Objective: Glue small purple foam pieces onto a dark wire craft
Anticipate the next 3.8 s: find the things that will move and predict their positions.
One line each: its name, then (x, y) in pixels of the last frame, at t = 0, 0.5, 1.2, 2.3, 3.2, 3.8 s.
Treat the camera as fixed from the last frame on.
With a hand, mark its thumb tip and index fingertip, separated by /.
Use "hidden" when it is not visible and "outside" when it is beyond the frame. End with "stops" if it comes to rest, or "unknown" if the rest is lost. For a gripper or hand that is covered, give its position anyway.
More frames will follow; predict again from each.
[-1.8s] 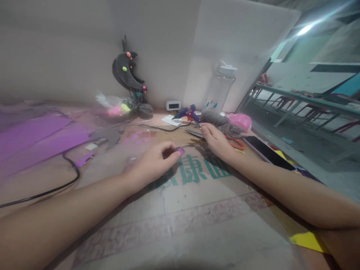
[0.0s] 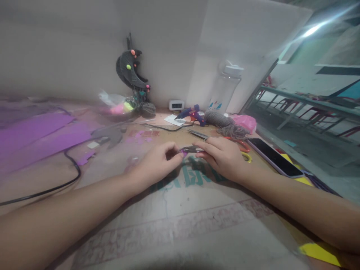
pink thread snips: (191, 149) (192, 150) (199, 140) (189, 143) stops
left hand: (182, 154)/(179, 161) (182, 154)/(178, 161) (185, 152)/(178, 160) (189, 158)/(184, 169) (185, 153)/(186, 158) (187, 156)/(184, 163)
right hand: (198, 154)/(194, 145) (198, 154)/(194, 146) (202, 145)/(197, 135) (193, 152)/(192, 154) (191, 156)/(190, 158) (190, 155)/(190, 158)

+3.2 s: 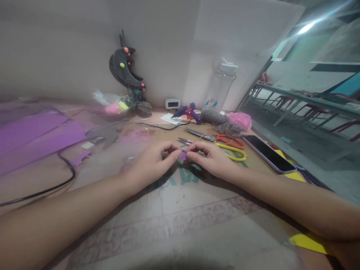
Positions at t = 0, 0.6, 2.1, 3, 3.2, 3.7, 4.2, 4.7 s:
small purple foam craft piece with dark strand: (183, 155) (183, 151) (183, 153) (182, 150) (182, 150) (181, 149) stops
blue hot glue gun: (186, 111) (186, 111) (186, 111) (186, 111) (186, 111) (186, 111) (186, 111) (202, 106)
left hand: (181, 151)/(182, 156) (183, 154)/(180, 161) (184, 157)/(181, 164) (182, 152)/(178, 161) (181, 151)/(178, 161) (179, 149)/(176, 159) stops
right hand: (187, 154)/(186, 156) (186, 153)/(186, 156) (186, 151)/(187, 156) (202, 136)/(200, 134) (202, 134)/(201, 133) (202, 122)/(202, 124) (189, 121)/(190, 115) (196, 117)/(199, 120)

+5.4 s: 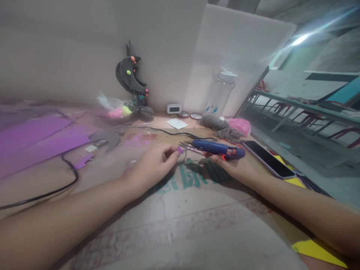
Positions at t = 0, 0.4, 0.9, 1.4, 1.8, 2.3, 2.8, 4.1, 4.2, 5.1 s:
blue hot glue gun: (218, 149) (217, 154) (216, 154) (216, 154) (216, 153) (216, 154) (216, 154) (216, 154) (216, 154) (192, 123)
right hand: (209, 155)/(210, 156) (208, 160)/(212, 161) (208, 158)/(214, 160) (207, 158)/(214, 160) (206, 158)/(213, 160) (207, 158)/(214, 160) stops

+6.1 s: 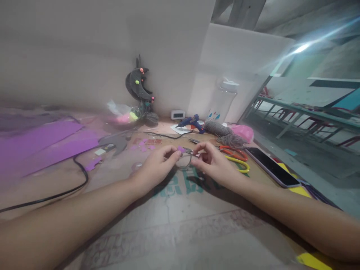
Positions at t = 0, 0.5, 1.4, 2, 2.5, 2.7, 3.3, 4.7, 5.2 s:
small purple foam craft piece with dark strand: (181, 151) (185, 155) (185, 156) (187, 169) (190, 163) stops
left hand: (182, 152)/(182, 159) (185, 156)/(183, 166) (188, 160)/(186, 169) (184, 163)/(187, 163) (182, 150)/(184, 158) (185, 156)/(183, 166) (188, 162)/(184, 163) (188, 161)/(184, 165) (188, 161)/(186, 165)
right hand: (191, 162)/(194, 155) (197, 152)/(198, 149) (189, 158)/(186, 158) (190, 166)/(190, 170) (194, 160)/(191, 162) stops

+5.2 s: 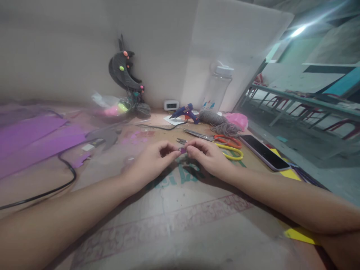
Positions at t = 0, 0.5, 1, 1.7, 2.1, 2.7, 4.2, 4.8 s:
left hand: (181, 151)/(180, 156) (180, 150)/(179, 153) (177, 150)/(182, 155) (183, 156)/(180, 161) (183, 155)/(179, 160) (183, 150)/(184, 162) (184, 156)/(180, 166) (184, 160)/(180, 169)

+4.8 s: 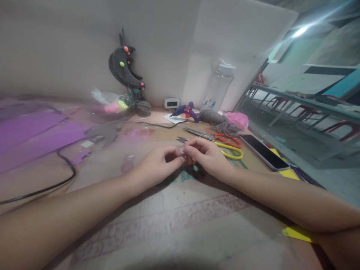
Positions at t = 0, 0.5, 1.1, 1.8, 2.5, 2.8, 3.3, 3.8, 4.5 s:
left hand: (185, 158)/(181, 168) (184, 157)/(179, 167) (184, 157)/(179, 165) (184, 153)/(178, 163) (183, 153)/(178, 162) (184, 152)/(178, 161) (187, 157)/(186, 157) (180, 146)/(182, 148) (180, 148)/(183, 150)
right hand: (184, 148)/(185, 152) (183, 152)/(183, 151) (200, 129)/(191, 131) (191, 137)/(193, 138) (187, 141)/(188, 144) (189, 140)/(190, 149) (186, 147)/(187, 151) stops

